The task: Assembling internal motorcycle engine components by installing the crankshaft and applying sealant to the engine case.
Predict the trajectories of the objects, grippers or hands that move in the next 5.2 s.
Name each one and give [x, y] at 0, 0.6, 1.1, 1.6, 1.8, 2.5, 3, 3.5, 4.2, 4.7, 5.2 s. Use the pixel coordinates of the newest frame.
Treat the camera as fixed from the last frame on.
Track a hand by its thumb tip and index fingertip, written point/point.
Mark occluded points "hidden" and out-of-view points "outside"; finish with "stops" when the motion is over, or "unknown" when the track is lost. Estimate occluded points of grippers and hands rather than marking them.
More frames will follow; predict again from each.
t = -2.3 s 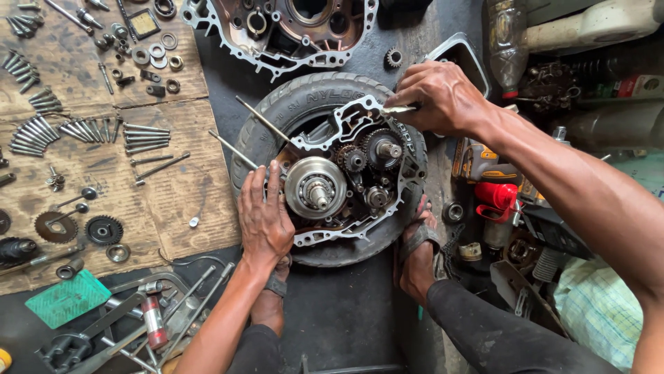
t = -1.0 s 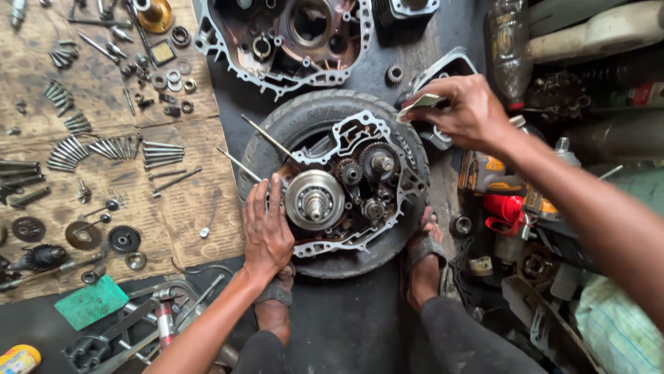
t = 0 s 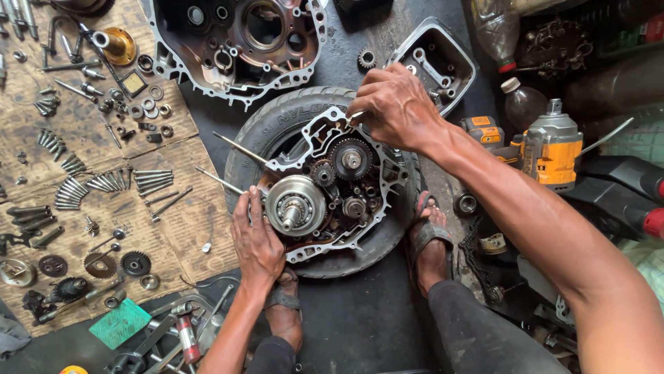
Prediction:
sealant tube: [359, 114] [369, 107] [363, 114] [368, 110] [371, 113] [364, 116] [372, 123] [373, 128] [373, 124] [372, 130] [384, 137]
right hand: [367, 114]/[353, 116] [375, 110]/[359, 112] [368, 114]/[355, 115] [372, 113]/[358, 115] [376, 117]/[361, 117] [377, 114]/[359, 115] [366, 128]/[358, 124] [374, 133]/[363, 127] [366, 127]/[363, 122] [370, 136]/[366, 131] [384, 140]/[373, 132]

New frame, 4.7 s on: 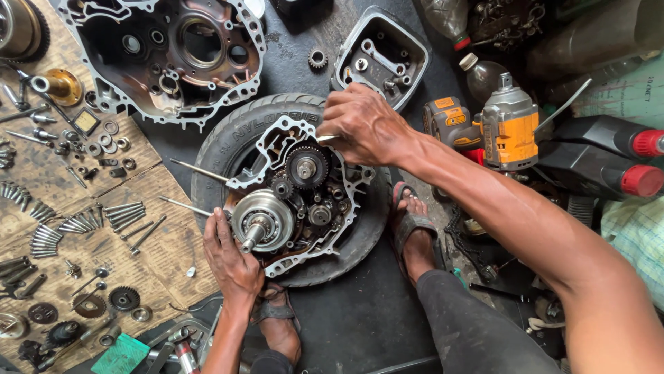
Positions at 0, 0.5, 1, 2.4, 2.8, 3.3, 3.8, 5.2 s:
sealant tube: [329, 138] [342, 143] [339, 151] [368, 158] [357, 150] [359, 156] [360, 155] [364, 178]
right hand: [328, 144]/[323, 140] [344, 146]/[329, 140] [346, 152]/[333, 150] [363, 156]/[351, 154] [343, 153]/[343, 151] [346, 162]/[345, 156] [346, 157]/[347, 155] [356, 183]/[352, 177]

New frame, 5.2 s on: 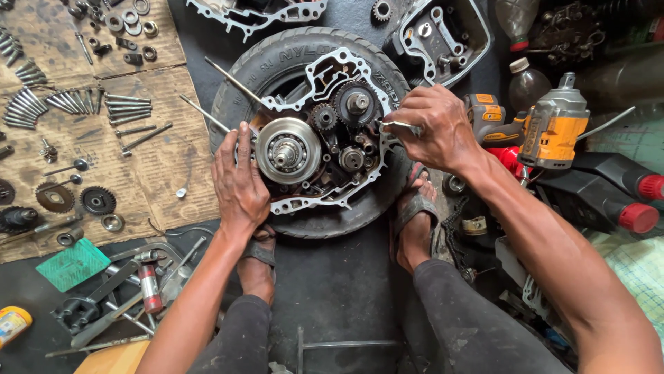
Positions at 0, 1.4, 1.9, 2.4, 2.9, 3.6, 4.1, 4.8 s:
sealant tube: [402, 126] [401, 140] [401, 127] [406, 116] [399, 134] [406, 121] [402, 122] [407, 113]
right hand: [391, 129]/[389, 121] [393, 141]/[388, 132] [394, 130]/[389, 121] [392, 116]/[392, 110] [391, 133]/[389, 126] [391, 123]/[390, 115] [399, 122]/[391, 115] [396, 116]/[394, 108]

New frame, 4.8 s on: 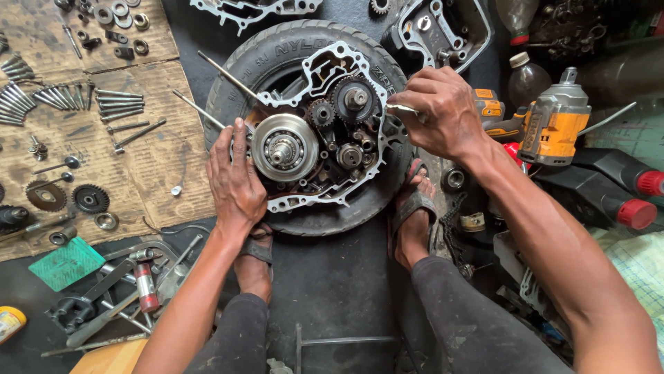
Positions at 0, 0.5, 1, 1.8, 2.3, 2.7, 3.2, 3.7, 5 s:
sealant tube: [406, 109] [399, 129] [399, 150] [403, 146] [403, 145] [405, 146] [398, 163] [399, 160] [403, 149]
left hand: [248, 162]/[236, 120] [249, 160]/[236, 120] [249, 161]/[236, 119] [249, 161]/[236, 119] [249, 160]/[237, 119] [250, 161]/[238, 119] [248, 159]/[236, 117] [249, 158]/[235, 116] [67, 165]/[57, 117]
right hand: [394, 112]/[392, 104] [389, 133]/[389, 125] [397, 152]/[387, 141] [393, 146]/[389, 135] [394, 147]/[389, 136] [396, 148]/[390, 138] [391, 167]/[385, 156] [393, 164]/[385, 154] [397, 148]/[397, 152]

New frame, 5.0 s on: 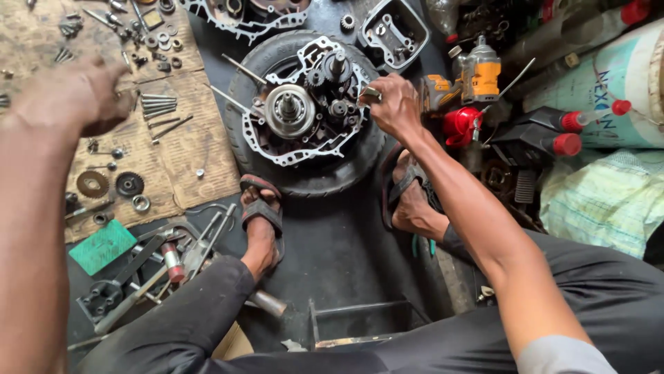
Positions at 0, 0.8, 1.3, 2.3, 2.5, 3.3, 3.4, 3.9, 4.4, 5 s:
sealant tube: [370, 93] [373, 87] [379, 88] [378, 84] [378, 84] [377, 90] [376, 90] [372, 94] [378, 88] [382, 86]
left hand: [130, 99]/[126, 72] [146, 133]/[140, 118] [154, 127]/[145, 116] [158, 121]/[153, 110] [159, 118]/[153, 110] [159, 113]/[152, 107] [160, 112]/[152, 108] [162, 111]/[151, 111] [161, 111]/[149, 114] [161, 110]/[150, 108]
right hand: [366, 93]/[367, 98] [375, 86]/[369, 90] [380, 86]/[374, 90] [373, 81]/[373, 88] [372, 83]/[373, 91] [373, 87]/[372, 94] [374, 86]/[372, 95] [368, 91]/[368, 98] [372, 84]/[371, 91] [378, 82]/[376, 91]

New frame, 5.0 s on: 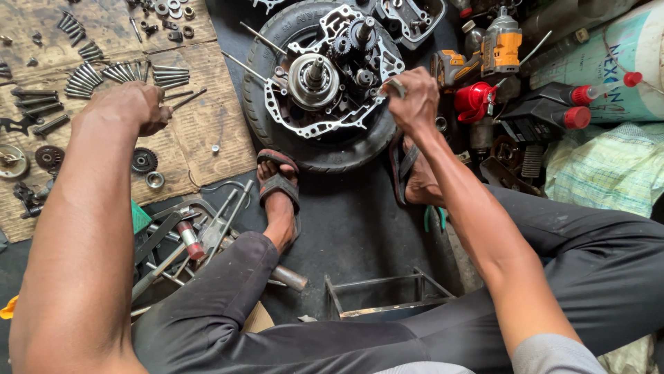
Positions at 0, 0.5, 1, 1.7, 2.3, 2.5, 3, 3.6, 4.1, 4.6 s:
sealant tube: [395, 87] [394, 94] [385, 99] [378, 106] [372, 116] [374, 119] [409, 93] [387, 95] stops
right hand: [391, 83]/[389, 92] [387, 89]/[387, 96] [379, 92]/[378, 99] [374, 100]/[371, 106] [367, 110]/[368, 114] [368, 114]/[369, 115] [397, 91]/[398, 92] [384, 86]/[381, 94] [384, 89]/[381, 94] [379, 93]/[378, 98]

